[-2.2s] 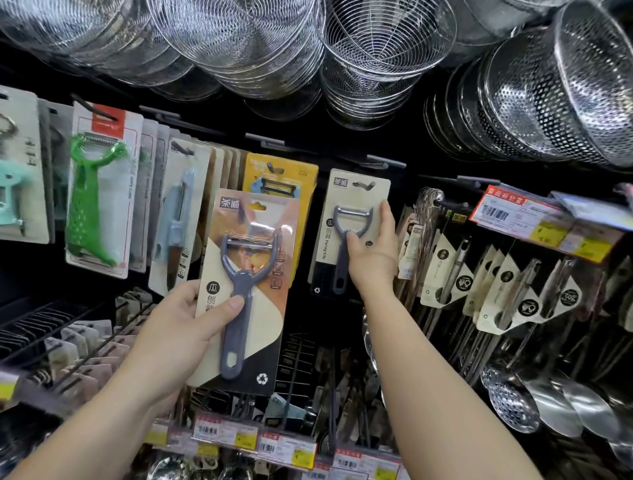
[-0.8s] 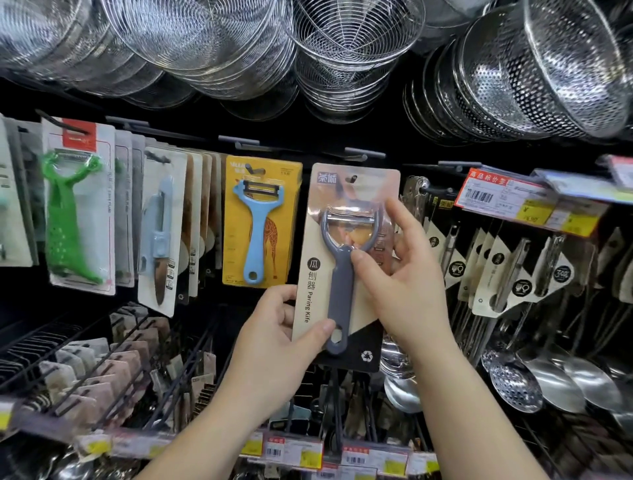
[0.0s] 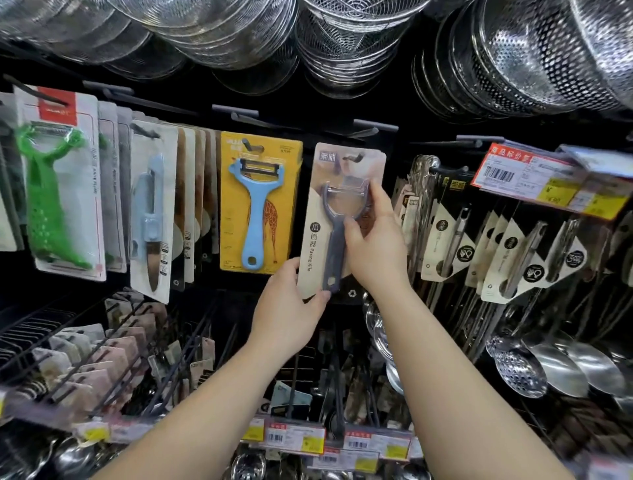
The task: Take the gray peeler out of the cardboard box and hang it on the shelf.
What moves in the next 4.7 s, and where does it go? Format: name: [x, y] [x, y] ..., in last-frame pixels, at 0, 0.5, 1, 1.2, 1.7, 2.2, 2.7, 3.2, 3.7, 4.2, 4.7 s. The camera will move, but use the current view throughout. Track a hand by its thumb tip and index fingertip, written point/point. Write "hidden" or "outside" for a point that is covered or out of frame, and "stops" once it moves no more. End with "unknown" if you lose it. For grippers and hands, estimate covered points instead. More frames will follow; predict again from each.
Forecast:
left hand: [329, 288]/[315, 261] [310, 314]/[286, 275] [359, 443]/[351, 382] outside/[447, 436] outside outside outside outside outside outside outside
right hand: [348, 216]/[369, 173] [341, 246]/[369, 207] [411, 408]/[431, 367] outside outside outside outside outside outside outside outside

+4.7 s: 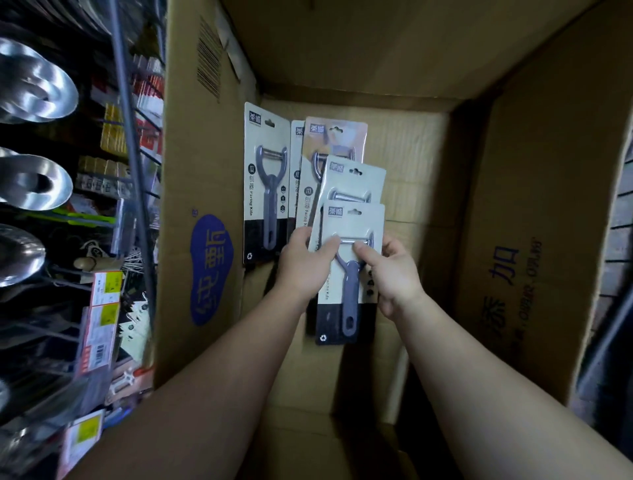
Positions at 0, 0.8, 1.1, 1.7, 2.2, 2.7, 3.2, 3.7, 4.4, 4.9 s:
gray peeler on cream and black card: [350, 272] [384, 313] [401, 344] outside hidden hidden hidden hidden hidden hidden
gray peeler on cream and black card: [341, 203] [312, 279] [308, 297] [304, 371] outside hidden hidden hidden hidden hidden
left hand: [340, 234]/[322, 232] [317, 314]/[300, 296] [311, 345]/[288, 323] outside outside unknown
right hand: [354, 246]/[361, 238] [395, 278]/[417, 246] [412, 295]/[459, 216] outside unknown

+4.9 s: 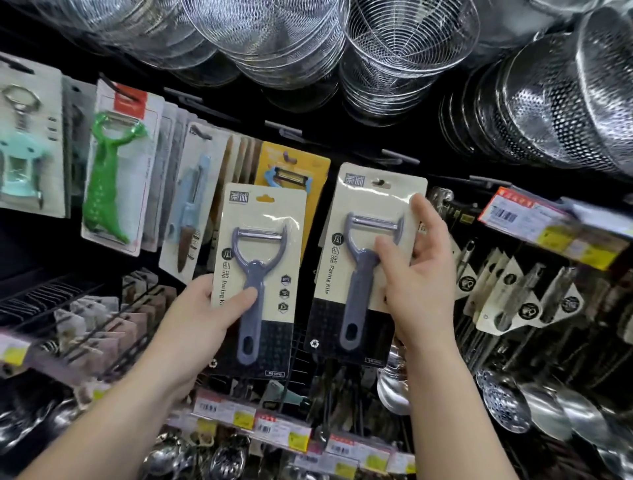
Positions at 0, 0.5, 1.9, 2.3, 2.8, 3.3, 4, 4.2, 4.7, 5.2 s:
gray peeler on cream and black card: [365, 264] [367, 259] [370, 201] hidden hidden hidden hidden hidden hidden hidden
gray peeler on cream and black card: [256, 279] [261, 278] [310, 286] [360, 267] [360, 258] [357, 241] [351, 241] hidden hidden hidden
left hand: [251, 287]/[259, 284] [256, 286]/[262, 281] [293, 307]/[296, 287] [339, 326]/[330, 297] [342, 320]/[331, 292] [328, 307]/[313, 296] outside outside outside outside
right hand: [380, 236]/[415, 193] [382, 229]/[404, 193] [326, 261]/[350, 211] [378, 244]/[408, 198] [381, 227]/[410, 191] [367, 238]/[394, 206] outside outside outside outside

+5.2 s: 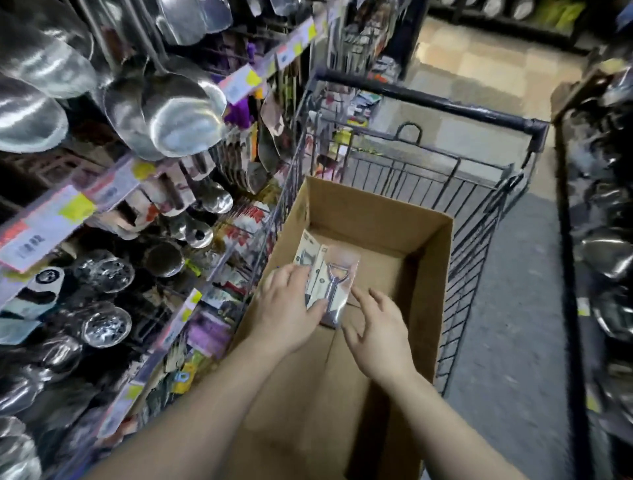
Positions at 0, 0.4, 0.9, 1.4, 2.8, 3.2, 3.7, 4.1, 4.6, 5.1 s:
gray peeler on pink and cream card: [336, 285] [336, 285] [336, 285] [338, 283] [343, 331] [342, 344] [357, 350] [360, 417] outside hidden
gray peeler on cream and black card: hidden [323, 234] [323, 234] [326, 243] [327, 275] [322, 281] [314, 344] outside outside hidden
left hand: [323, 295]/[307, 262] [327, 266]/[320, 244] [325, 306]/[317, 286] [337, 285]/[322, 269] [331, 305]/[321, 313] [331, 311]/[332, 316] [344, 337]/[323, 333] [312, 412]/[307, 401] outside outside
right hand: [342, 322]/[351, 283] [335, 315]/[345, 291] [340, 284]/[346, 268] [336, 289]/[353, 284] [343, 325]/[345, 319] [343, 338]/[343, 332] [355, 337]/[358, 329] [358, 398]/[359, 383] [185, 479]/[188, 438] unknown

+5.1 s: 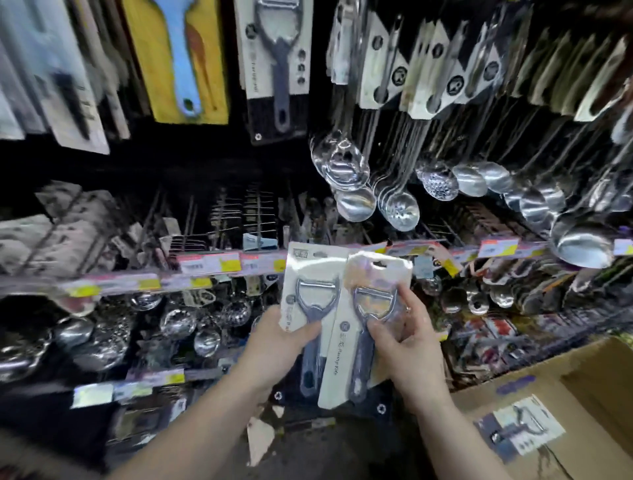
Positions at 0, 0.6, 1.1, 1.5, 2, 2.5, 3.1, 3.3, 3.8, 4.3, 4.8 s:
gray peeler on pink and cream card: [366, 332] [221, 218] [230, 166] [277, 110] [279, 38] [280, 42] [278, 43] [277, 40] outside hidden hidden
gray peeler on cream and black card: [313, 319] [193, 226] [187, 181] [198, 160] [183, 146] [182, 149] [187, 154] [193, 154] [262, 137] [285, 73] [288, 76]
left hand: [322, 320]/[310, 312] [185, 225]/[181, 218] [177, 172]/[176, 167] [193, 150]/[191, 145] [182, 133]/[180, 130] [183, 133]/[177, 129] [192, 140]/[182, 135] [192, 146]/[186, 139] [255, 153]/[240, 132] [283, 127]/[267, 98] [286, 121]/[270, 94]
right hand: [365, 316]/[394, 277] [242, 209]/[264, 158] [251, 159]/[269, 102] [284, 107]/[308, 38] [279, 32]/outside [284, 38]/outside [276, 49]/outside [279, 56]/outside [263, 87]/[271, 21] [296, 8]/outside [294, 10]/outside

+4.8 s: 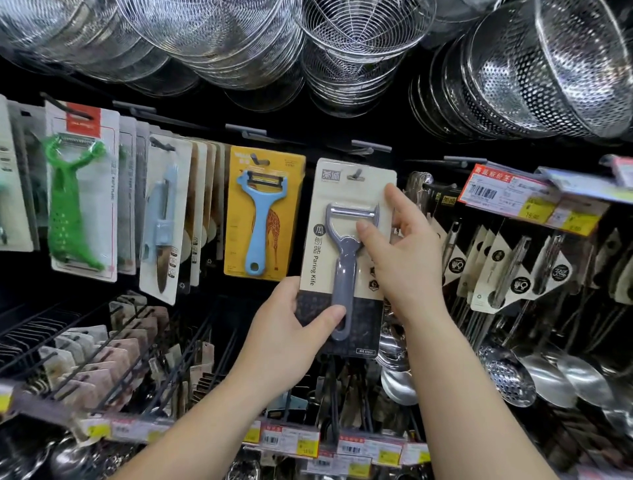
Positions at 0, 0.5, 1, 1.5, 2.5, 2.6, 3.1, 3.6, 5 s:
gray peeler on cream and black card: [347, 257] [342, 239] stops
gray peeler on cream and black card: hidden hidden outside outside outside outside outside outside [396, 450]
left hand: [339, 308]/[327, 283] [323, 324]/[305, 313] [370, 473]/[360, 421] outside outside outside outside outside outside
right hand: [361, 220]/[390, 181] [349, 257]/[378, 215] [405, 476]/[429, 440] outside outside outside outside outside [410, 476]/[430, 434]

